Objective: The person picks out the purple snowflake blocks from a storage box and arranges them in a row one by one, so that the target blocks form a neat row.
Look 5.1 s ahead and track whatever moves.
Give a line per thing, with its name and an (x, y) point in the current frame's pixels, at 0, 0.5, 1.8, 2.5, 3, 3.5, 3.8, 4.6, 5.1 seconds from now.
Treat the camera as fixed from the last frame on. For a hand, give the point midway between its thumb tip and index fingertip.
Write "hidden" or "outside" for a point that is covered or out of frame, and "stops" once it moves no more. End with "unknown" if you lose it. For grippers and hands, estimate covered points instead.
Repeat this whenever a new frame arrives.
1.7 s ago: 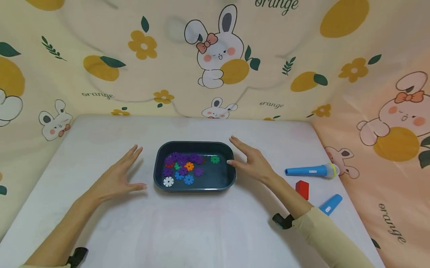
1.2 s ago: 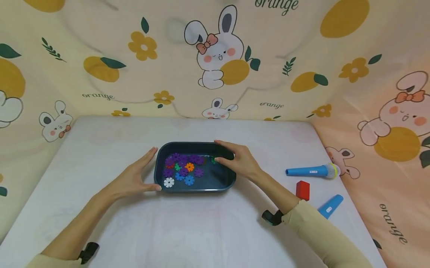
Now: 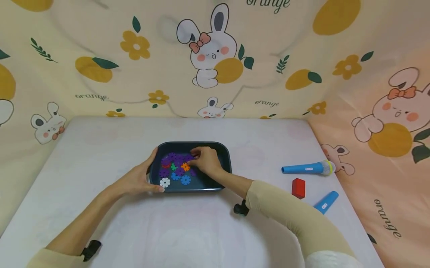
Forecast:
purple snowflake block: hidden (189, 158) (197, 124) (196, 120) stops
right hand: (193, 157) (192, 158) (202, 124) (201, 120) (200, 122) (200, 122) (200, 122) (198, 144) (193, 159)

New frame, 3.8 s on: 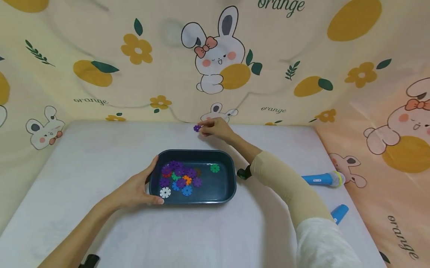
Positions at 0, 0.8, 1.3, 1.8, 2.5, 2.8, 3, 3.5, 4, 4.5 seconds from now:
purple snowflake block: hidden hidden hidden hidden (190, 175) (191, 167) (192, 159) (203, 139) (210, 131) (207, 126)
right hand: (204, 128) (202, 152) (196, 167) (194, 172) (192, 176) (192, 167) (194, 158) (205, 139) (212, 130) (211, 126)

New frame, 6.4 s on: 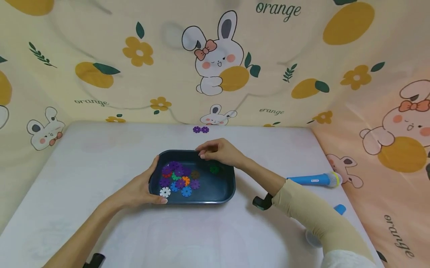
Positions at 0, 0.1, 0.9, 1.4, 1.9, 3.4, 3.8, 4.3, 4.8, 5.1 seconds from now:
purple snowflake block: (195, 184) (195, 184) (195, 184) (196, 186) (191, 170) (213, 129) stops
right hand: (203, 154) (202, 158) (198, 184) (198, 187) (194, 167) (218, 128) (218, 129) (218, 127) (208, 136) (200, 148)

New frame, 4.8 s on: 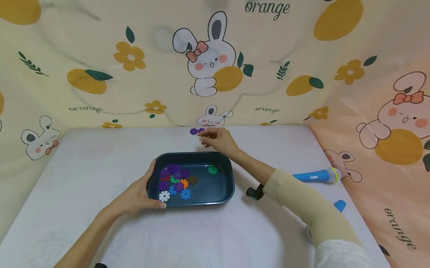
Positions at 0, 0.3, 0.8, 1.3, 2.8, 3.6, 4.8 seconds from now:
purple snowflake block: (179, 187) (179, 187) (179, 187) (178, 186) (192, 150) (213, 129) (218, 131)
right hand: (204, 137) (196, 149) (184, 177) (181, 185) (195, 149) (219, 128) (222, 128)

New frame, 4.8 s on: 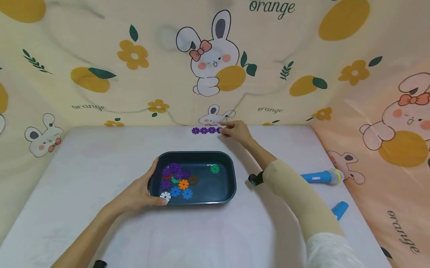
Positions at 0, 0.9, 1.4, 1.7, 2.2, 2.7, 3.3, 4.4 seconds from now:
purple snowflake block: hidden hidden hidden (177, 175) (177, 175) (179, 165) (206, 134) (229, 129)
right hand: (224, 127) (192, 155) (182, 172) (179, 176) (178, 178) (181, 165) (211, 135) (233, 129)

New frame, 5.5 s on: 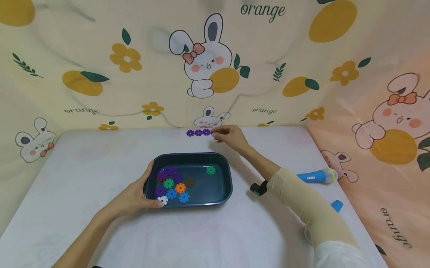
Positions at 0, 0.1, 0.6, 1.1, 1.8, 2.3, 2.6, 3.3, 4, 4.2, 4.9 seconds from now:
purple snowflake block: (177, 178) (177, 178) (177, 178) (177, 178) (176, 178) (176, 174) (180, 164) (204, 140) (225, 129) (230, 131) (230, 131)
right hand: (217, 133) (211, 137) (192, 158) (182, 174) (179, 179) (179, 175) (184, 164) (209, 140) (229, 130) (235, 130) (235, 130)

